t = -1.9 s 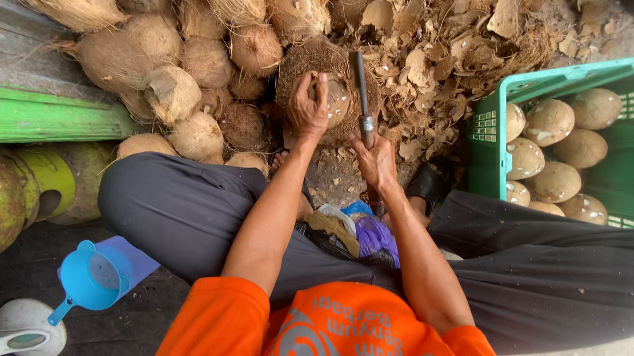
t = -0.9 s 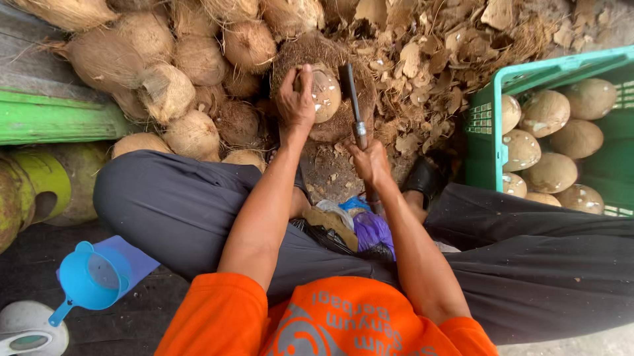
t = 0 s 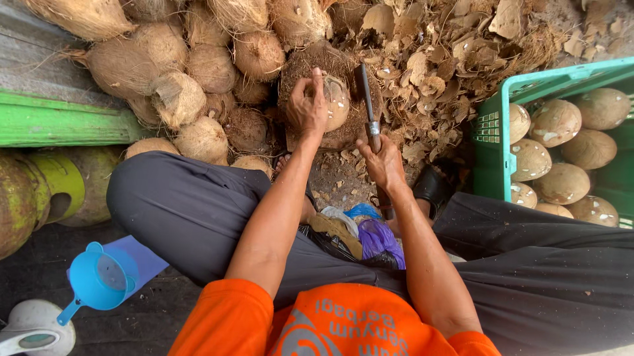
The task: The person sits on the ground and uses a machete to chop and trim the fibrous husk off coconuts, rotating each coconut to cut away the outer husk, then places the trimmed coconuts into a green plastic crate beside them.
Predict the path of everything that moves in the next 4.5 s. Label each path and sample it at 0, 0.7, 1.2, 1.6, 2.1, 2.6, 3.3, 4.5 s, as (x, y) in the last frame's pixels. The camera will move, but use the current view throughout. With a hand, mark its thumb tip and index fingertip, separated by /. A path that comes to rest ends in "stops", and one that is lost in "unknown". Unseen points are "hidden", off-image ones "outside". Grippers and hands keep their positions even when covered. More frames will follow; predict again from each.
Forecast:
machete with wooden handle: (373, 129) (394, 112) (374, 124) (367, 126) (370, 128) (363, 129) (373, 118) (360, 135)
left hand: (315, 68)/(315, 84) (332, 63)/(330, 83) (330, 67)/(328, 88) (329, 71)/(328, 87) (325, 69)/(323, 90) (316, 72)/(321, 90) (316, 72)/(315, 92) (316, 73)/(316, 94)
right hand: (359, 142)/(370, 152) (372, 131)/(378, 148) (360, 133)/(362, 146) (357, 133)/(366, 153) (357, 139)/(359, 152) (350, 141)/(356, 155) (359, 137)/(368, 153) (351, 142)/(354, 153)

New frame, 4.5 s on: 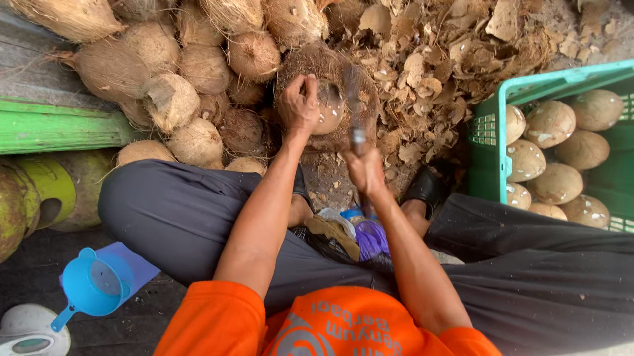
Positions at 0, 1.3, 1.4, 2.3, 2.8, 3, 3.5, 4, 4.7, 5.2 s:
machete with wooden handle: (357, 134) (368, 134) (365, 136) (360, 141) (359, 141) (372, 131) (370, 133) (382, 119) (365, 128) (379, 127)
left hand: (312, 72)/(312, 93) (327, 70)/(325, 87) (327, 70)/(323, 90) (318, 74)/(315, 84) (315, 73)/(316, 80) (321, 72)/(316, 83) (318, 70)/(310, 79) (342, 95)/(322, 77) (320, 70)/(326, 79) (319, 74)/(324, 85)
right hand: (347, 142)/(351, 153) (357, 148)/(363, 161) (356, 152)/(365, 165) (347, 156)/(354, 167) (348, 156)/(355, 163) (357, 147)/(362, 159) (358, 153)/(364, 163) (368, 137)/(374, 139) (353, 138)/(362, 156) (356, 135)/(359, 149)

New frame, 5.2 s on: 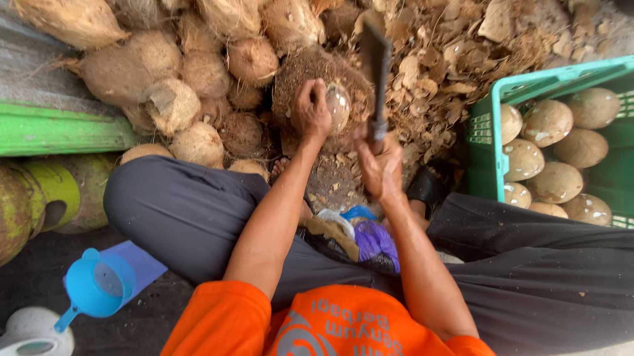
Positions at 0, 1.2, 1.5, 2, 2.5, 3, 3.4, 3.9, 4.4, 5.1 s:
machete with wooden handle: (377, 130) (365, 132) (385, 121) (381, 132) (356, 133) (377, 128) (384, 128) (373, 130) (361, 133) (363, 136)
left hand: (317, 78)/(323, 89) (335, 79)/(322, 79) (318, 77)/(323, 81) (319, 80)/(323, 82) (320, 82)/(322, 89) (320, 86)/(319, 84) (320, 86)/(320, 87) (330, 82)/(317, 85) (324, 76)/(318, 83) (323, 77)/(313, 83)
right hand: (354, 137)/(358, 151) (350, 148)/(358, 162) (364, 134)/(369, 149) (358, 135)/(365, 157) (341, 144)/(349, 159) (357, 137)/(362, 154) (362, 137)/(364, 156) (357, 141)/(365, 158) (346, 143)/(350, 158) (344, 142)/(352, 158)

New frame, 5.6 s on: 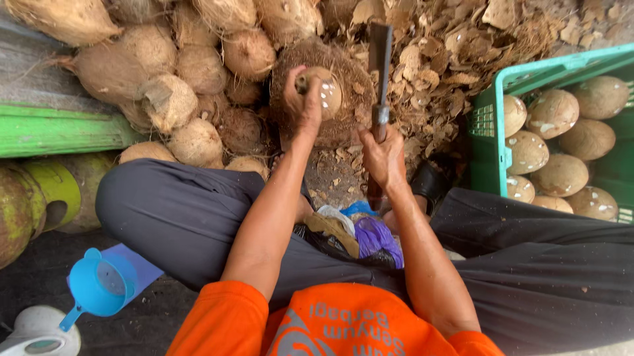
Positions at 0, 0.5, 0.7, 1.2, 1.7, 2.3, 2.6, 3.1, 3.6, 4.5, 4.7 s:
machete with wooden handle: (380, 115) (375, 125) (364, 131) (357, 127) (379, 121) (373, 122) (366, 129) (369, 125) (354, 127) (371, 118) (359, 125)
left hand: (316, 69)/(306, 64) (320, 72)/(319, 76) (319, 72)/(318, 75) (322, 70)/(322, 72) (339, 87)/(295, 71) (321, 64)/(323, 73) (313, 66)/(319, 77) (317, 60)/(317, 74) (316, 65)/(300, 67) (308, 74)/(310, 81) (320, 84)/(298, 77)
right hand: (361, 131)/(366, 144) (356, 135)/(359, 147) (352, 139)/(363, 155) (349, 141)/(361, 157) (359, 133)/(365, 148) (356, 135)/(361, 147) (356, 144)/(360, 153) (351, 136)/(354, 147) (341, 139)/(352, 153) (351, 132)/(357, 149) (346, 138)/(353, 149)

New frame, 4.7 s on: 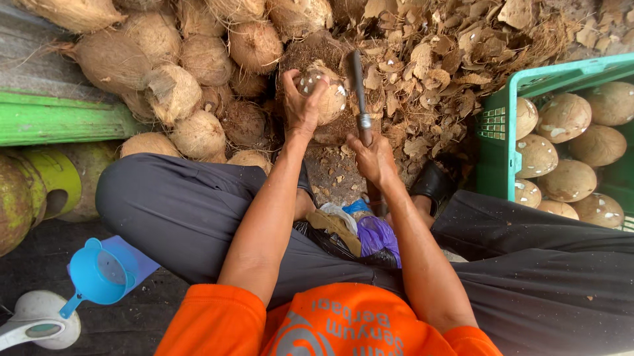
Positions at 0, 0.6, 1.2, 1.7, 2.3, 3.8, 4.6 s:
smooth coconut with white chips: (322, 96) (321, 93) (325, 98) (325, 95) (328, 96) (322, 95) (303, 92)
left hand: (325, 78)/(303, 70) (318, 61)/(323, 63) (322, 69)/(322, 70) (325, 70)/(322, 67) (328, 69)/(327, 71) (320, 73)/(311, 75) (296, 59)/(299, 64)

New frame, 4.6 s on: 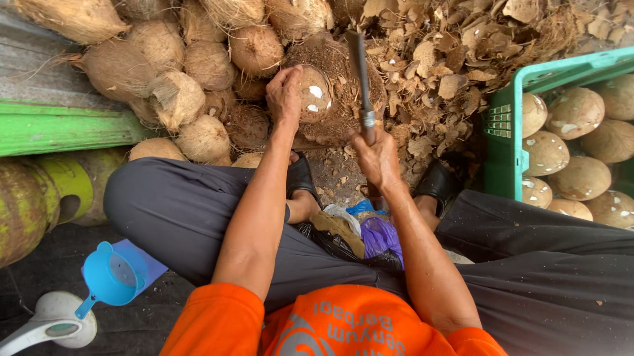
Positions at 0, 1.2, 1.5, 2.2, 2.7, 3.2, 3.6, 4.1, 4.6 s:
smooth coconut with white chips: (307, 94) (316, 95) stops
machete with wooden handle: (368, 118) (357, 126) (373, 120) (374, 128) (356, 128) (354, 127) (369, 118) (359, 122) (361, 131)
left hand: (299, 62)/(303, 66) (316, 61)/(309, 68) (311, 72)/(318, 79) (316, 68)/(316, 80) (323, 73)/(315, 74) (323, 69)/(317, 69) (325, 73)/(319, 69) (316, 75)/(318, 77) (320, 71)/(318, 69)
right hand: (351, 135)/(360, 149) (347, 140)/(354, 152) (355, 136)/(362, 152) (360, 142)/(368, 157) (348, 133)/(347, 143) (340, 140)/(347, 156) (349, 138)/(356, 149) (343, 143)/(350, 152) (344, 149)/(350, 155)

